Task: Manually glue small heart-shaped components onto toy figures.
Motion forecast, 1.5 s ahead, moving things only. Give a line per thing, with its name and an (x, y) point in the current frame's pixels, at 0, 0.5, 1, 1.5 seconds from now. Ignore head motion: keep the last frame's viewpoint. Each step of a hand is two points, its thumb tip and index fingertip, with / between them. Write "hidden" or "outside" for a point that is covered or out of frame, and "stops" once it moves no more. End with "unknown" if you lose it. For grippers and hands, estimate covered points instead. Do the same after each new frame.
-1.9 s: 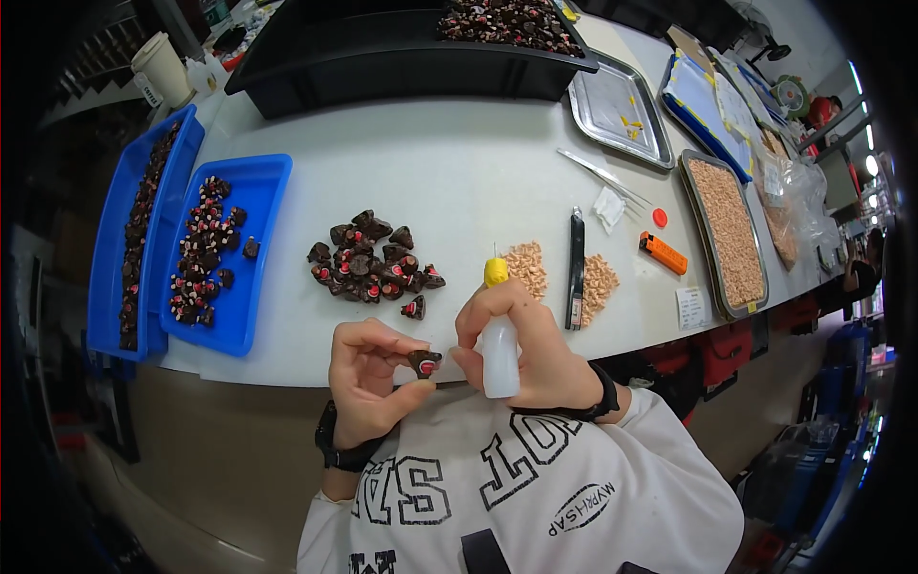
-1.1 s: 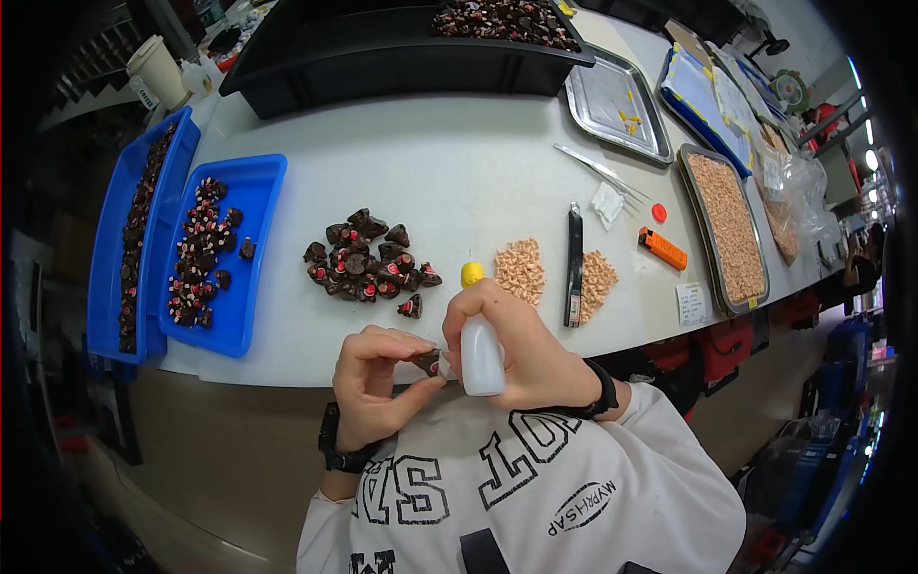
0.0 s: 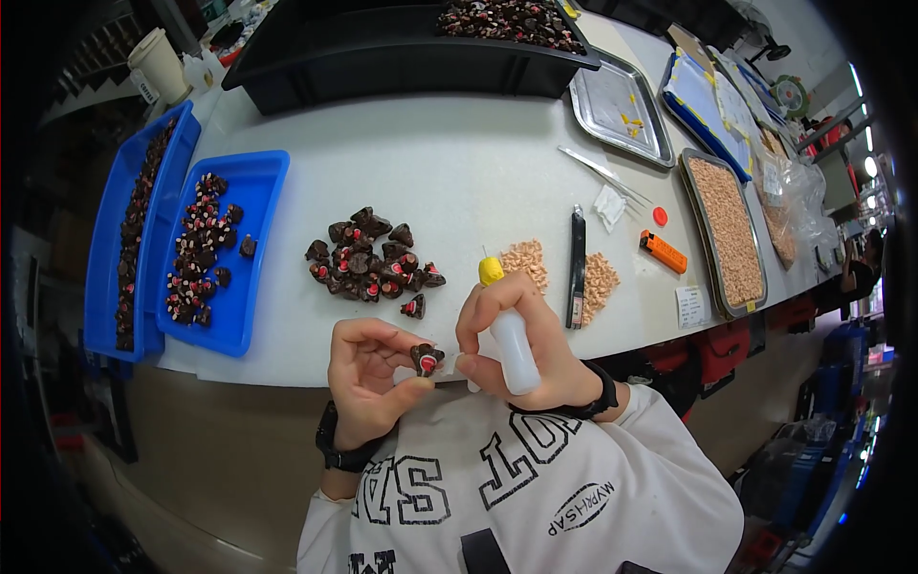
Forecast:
dark brown toy figure with red mouth: (426, 359) (423, 358) (393, 342) (396, 337)
white glue bottle with yellow cap: (509, 336) (506, 346) (678, 288) (652, 246)
left hand: (431, 386)/(387, 330) (432, 379)/(383, 328) (409, 363)/(362, 323) (408, 356)/(365, 319)
right hand: (461, 361)/(474, 325) (473, 362)/(485, 325) (669, 285)/(683, 268) (669, 263)/(655, 228)

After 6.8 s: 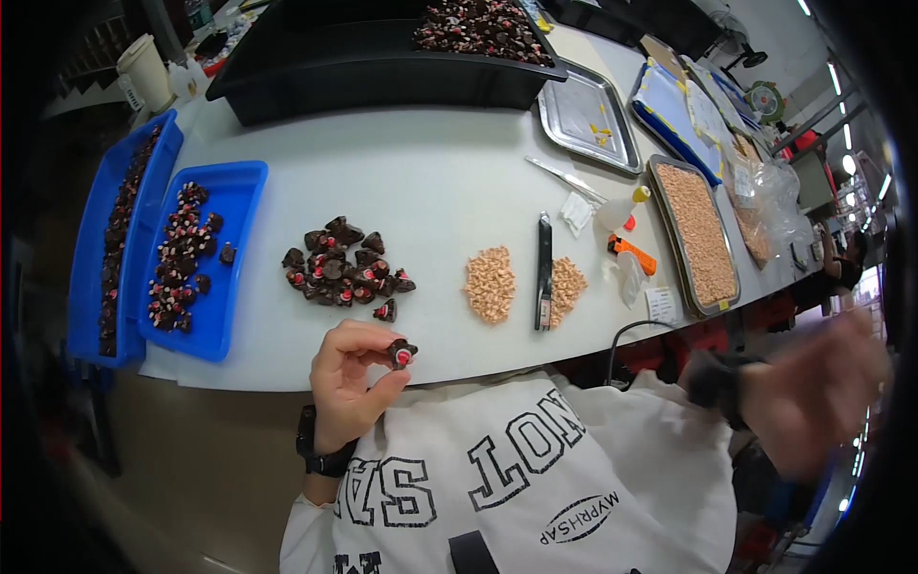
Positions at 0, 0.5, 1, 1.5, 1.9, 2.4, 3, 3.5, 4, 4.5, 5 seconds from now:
dark brown toy figure with red mouth: (402, 353) (403, 356) (405, 360) (419, 357) (420, 365) (432, 362) (439, 360) (471, 371) (462, 373) (461, 369) (442, 347)
small beige heart-shaped piece: hidden (510, 296) (451, 387) (421, 372) (422, 382) (431, 373) (452, 369) (467, 366) (459, 365) (458, 362) (432, 344)
small beige heart-shaped piece: hidden hidden hidden hidden hidden hidden (569, 308) (540, 316) (502, 327) (453, 340) (448, 335)
right hand: (808, 379)/(822, 372) (522, 302)/(522, 296) (470, 388)/(463, 382) (440, 377)/(432, 361) (441, 387)/(434, 375) (455, 381)/(456, 372) (578, 311)/(583, 307) (491, 352)/(494, 339) (469, 350)/(462, 332) (468, 347)/(468, 332) (479, 351)/(471, 331)

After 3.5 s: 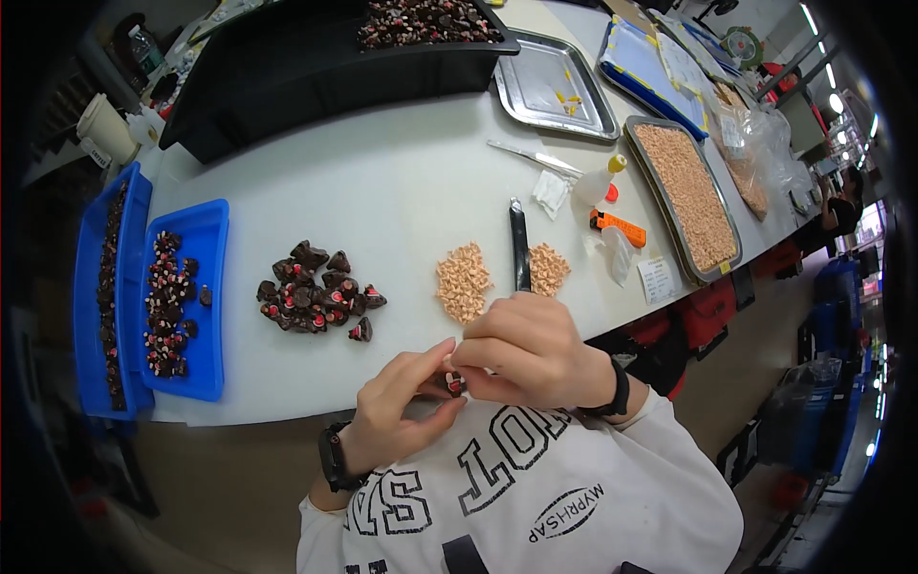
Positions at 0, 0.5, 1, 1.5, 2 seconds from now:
dark brown toy figure with red mouth: (453, 382) (446, 383) (444, 380) (421, 361) (418, 365)
small beige heart-shaped piece: (449, 377) (443, 376) (441, 373) (411, 359) hidden
small beige heart-shaped piece: (523, 313) (480, 332) (427, 356) stops
left hand: (455, 394)/(453, 341) (450, 402)/(443, 357) (449, 400)/(441, 347) (433, 380)/(411, 341) (432, 379)/(412, 349)
right hand: (470, 361)/(467, 352) (446, 363)/(433, 348) (445, 360)/(440, 347) (457, 362)/(442, 346) (454, 364)/(446, 347)

